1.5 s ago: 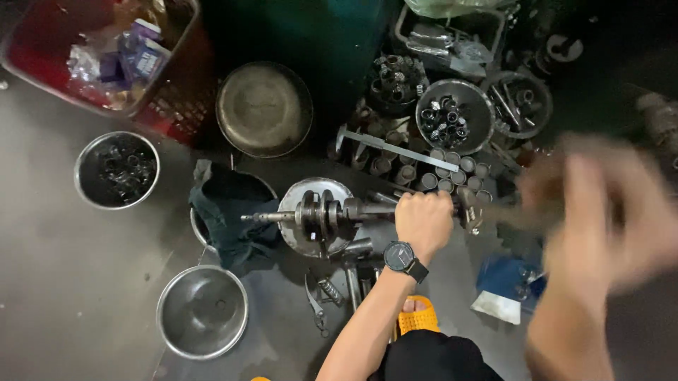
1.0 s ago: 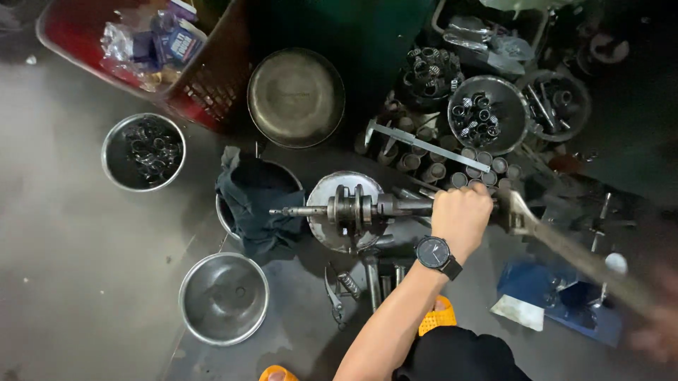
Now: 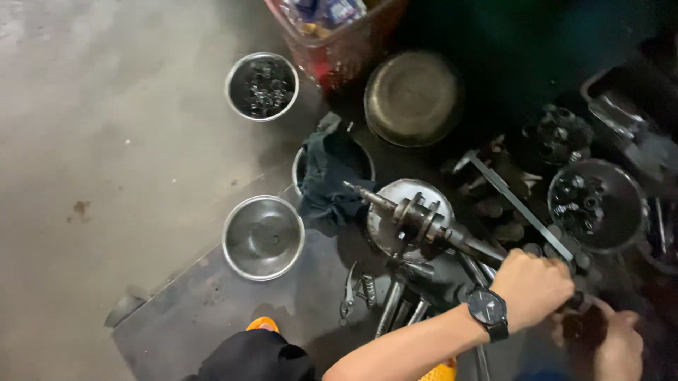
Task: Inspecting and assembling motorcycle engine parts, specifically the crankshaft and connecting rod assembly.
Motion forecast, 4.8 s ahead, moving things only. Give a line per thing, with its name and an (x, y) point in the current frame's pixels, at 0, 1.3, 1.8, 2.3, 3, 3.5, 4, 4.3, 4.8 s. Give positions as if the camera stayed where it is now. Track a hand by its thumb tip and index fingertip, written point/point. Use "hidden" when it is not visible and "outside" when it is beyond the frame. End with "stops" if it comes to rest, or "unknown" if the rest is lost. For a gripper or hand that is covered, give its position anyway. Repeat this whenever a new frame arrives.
steel crankshaft with connecting rod: (416, 221) (422, 213) (414, 215) (400, 209) hidden hidden (403, 232) stops
steel puller tool with side handle: (506, 265) (507, 254) (524, 255) (541, 257) outside outside outside stops
adjustable wrench: hidden hidden hidden hidden (461, 331) (461, 331) (461, 331) (462, 339) outside
left hand: (551, 293)/(543, 290) (557, 283)/(544, 280) (471, 242)/(478, 196) (370, 219)/(378, 199) outside outside outside outside outside

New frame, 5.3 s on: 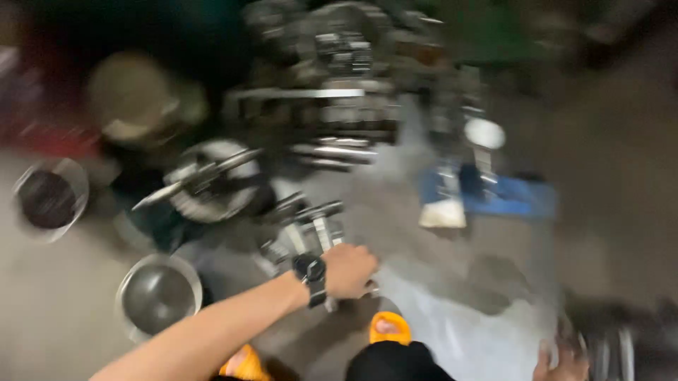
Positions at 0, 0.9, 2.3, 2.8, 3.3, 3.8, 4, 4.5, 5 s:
steel crankshaft with connecting rod: (201, 180) (197, 162) (204, 160) (192, 166) (180, 181) (149, 237) (151, 243) (150, 239) (153, 244)
small ribbed metal piece: (274, 242) (274, 242) (274, 242) (274, 242) (270, 242) (236, 197) (180, 194) (156, 202) (271, 254)
left hand: (369, 285)/(364, 272) (219, 178)/(180, 145) (219, 182)/(180, 146) (216, 184)/(175, 143) (204, 179)/(182, 178) (168, 233)/(151, 251) (170, 238)/(155, 256) stops
right hand: (534, 334)/(547, 331) (241, 180)/(229, 144) (261, 162)/(269, 153) (234, 160)/(249, 142) (277, 249)/(281, 237) (235, 209)/(242, 206) (183, 201)/(195, 191) (165, 198)/(177, 189) (265, 255)/(278, 240)

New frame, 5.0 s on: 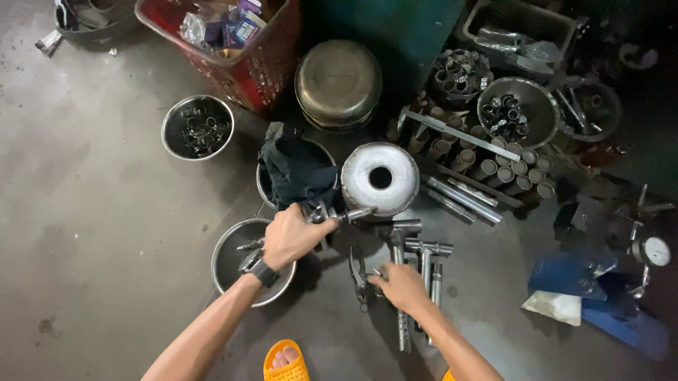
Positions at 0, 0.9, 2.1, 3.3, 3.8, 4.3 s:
steel crankshaft with connecting rod: (309, 220) (293, 261) hidden hidden hidden hidden
nearly empty steel bowl: (252, 262) (252, 262) outside hidden outside outside
left hand: (335, 223)/(303, 230) (295, 257)/(281, 265) unknown
right hand: (372, 273)/(385, 264) (387, 243)/(388, 232) (82, 340)/(149, 280) unknown

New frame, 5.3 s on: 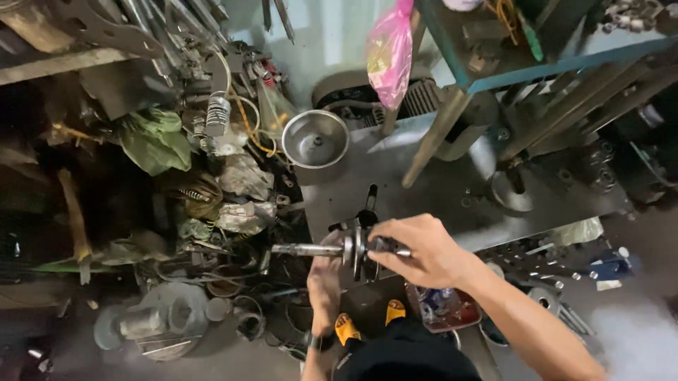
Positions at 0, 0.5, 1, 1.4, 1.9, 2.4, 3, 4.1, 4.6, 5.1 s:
steel crankshaft with connecting rod: (355, 251) (363, 249) (379, 246) (379, 250) (388, 251) (382, 251) (389, 248) (383, 253) stops
left hand: (310, 275)/(319, 249) (362, 233)/(359, 225) (388, 241)/(382, 232) (381, 239)/(375, 234) (391, 240)/(382, 233) (385, 239)/(377, 233) (392, 240)/(383, 232) (385, 242)/(377, 236) stops
right hand: (375, 254)/(374, 238) (407, 242)/(404, 231) (426, 247)/(421, 237) (509, 257)/(494, 263) (502, 252)/(480, 249) (531, 275)/(533, 275) (539, 259)/(536, 262) (512, 235)/(509, 234) (512, 236)/(510, 235) (507, 239)/(507, 240)

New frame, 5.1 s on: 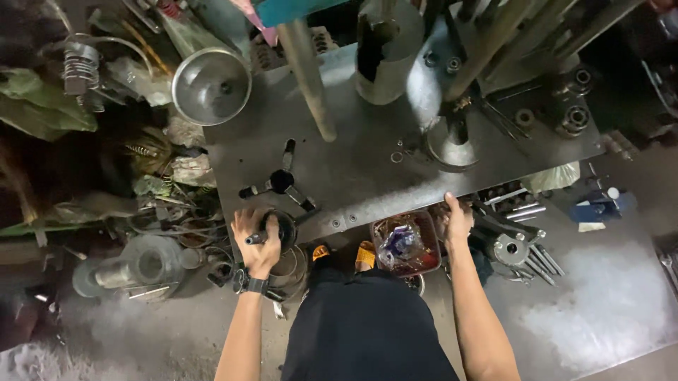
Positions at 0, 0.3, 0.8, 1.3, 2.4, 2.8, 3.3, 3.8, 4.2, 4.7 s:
steel crankshaft with connecting rod: (271, 230) (271, 231) (269, 229) (255, 180) (273, 169) (277, 179) stops
left hand: (273, 218)/(269, 211) (271, 219)/(267, 211) (271, 220)/(268, 213) (254, 169)/(252, 159) (284, 171)/(267, 157) (290, 196)/(256, 164) (292, 192)/(263, 162) (293, 195)/(263, 161) (294, 195)/(260, 161) (358, 241)/(348, 216)
right hand: (448, 196)/(451, 195) (449, 196)/(452, 195) (357, 209)/(350, 217) (305, 156)/(309, 162) (358, 186)/(356, 185) (445, 219)/(442, 217) (424, 197)/(427, 199) stops

